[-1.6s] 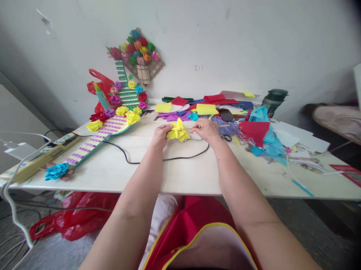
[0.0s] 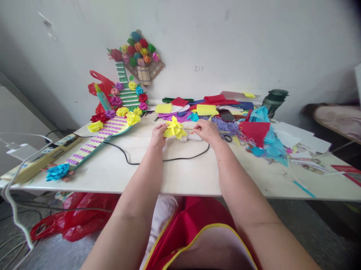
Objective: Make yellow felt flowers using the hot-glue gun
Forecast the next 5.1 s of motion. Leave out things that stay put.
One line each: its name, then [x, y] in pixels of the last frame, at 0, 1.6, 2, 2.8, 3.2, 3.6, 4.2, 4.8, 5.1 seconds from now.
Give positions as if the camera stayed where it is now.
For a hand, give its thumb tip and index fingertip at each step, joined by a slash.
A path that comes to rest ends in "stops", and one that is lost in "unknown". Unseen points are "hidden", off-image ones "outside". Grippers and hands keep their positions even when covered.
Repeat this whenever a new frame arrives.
yellow felt flower: [175, 129] [181, 133] [183, 135] [183, 138] stops
left hand: [170, 124]/[167, 126] [175, 128]/[172, 128] [179, 130]/[175, 130] [184, 129]/[180, 132] [180, 128]/[179, 131] [184, 132]/[182, 133] stops
right hand: [194, 129]/[194, 131] [195, 122]/[195, 128] [188, 124]/[189, 131] [189, 129]/[189, 132] stops

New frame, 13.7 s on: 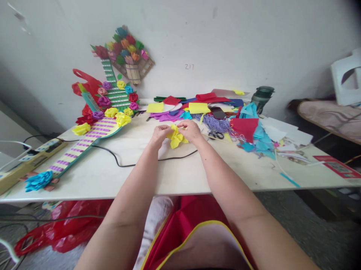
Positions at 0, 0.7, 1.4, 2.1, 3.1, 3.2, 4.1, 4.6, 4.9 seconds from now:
yellow felt flower: [177, 137] [177, 136] [174, 130] [174, 132] [178, 136] [178, 137] stops
thin wooden stick: hidden hidden hidden hidden [193, 131] [193, 131] [186, 130] stops
right hand: [179, 129]/[176, 128] [181, 128]/[174, 127] [195, 133]/[199, 131] unknown

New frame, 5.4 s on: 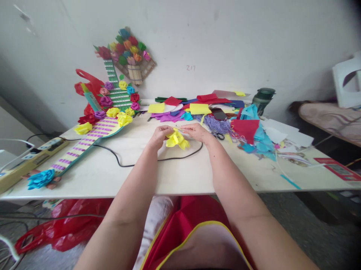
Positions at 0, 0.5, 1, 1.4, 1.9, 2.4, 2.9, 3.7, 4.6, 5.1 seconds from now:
thin wooden stick: [184, 131] [182, 133] [183, 131] [183, 130] [183, 131] [182, 132] [186, 131] [197, 132] [200, 130] [200, 129]

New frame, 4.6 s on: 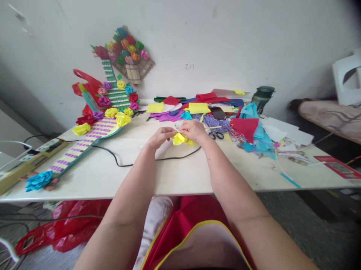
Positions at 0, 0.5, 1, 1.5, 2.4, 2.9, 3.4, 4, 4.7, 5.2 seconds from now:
left hand: [178, 134]/[177, 136] [178, 133]/[176, 136] [180, 133]/[176, 137] [181, 134]/[177, 136] [178, 134]/[176, 136] [178, 131]/[177, 134] [176, 125]/[176, 129] [175, 131]/[173, 133] [176, 130]/[176, 130] [174, 127]/[174, 129]

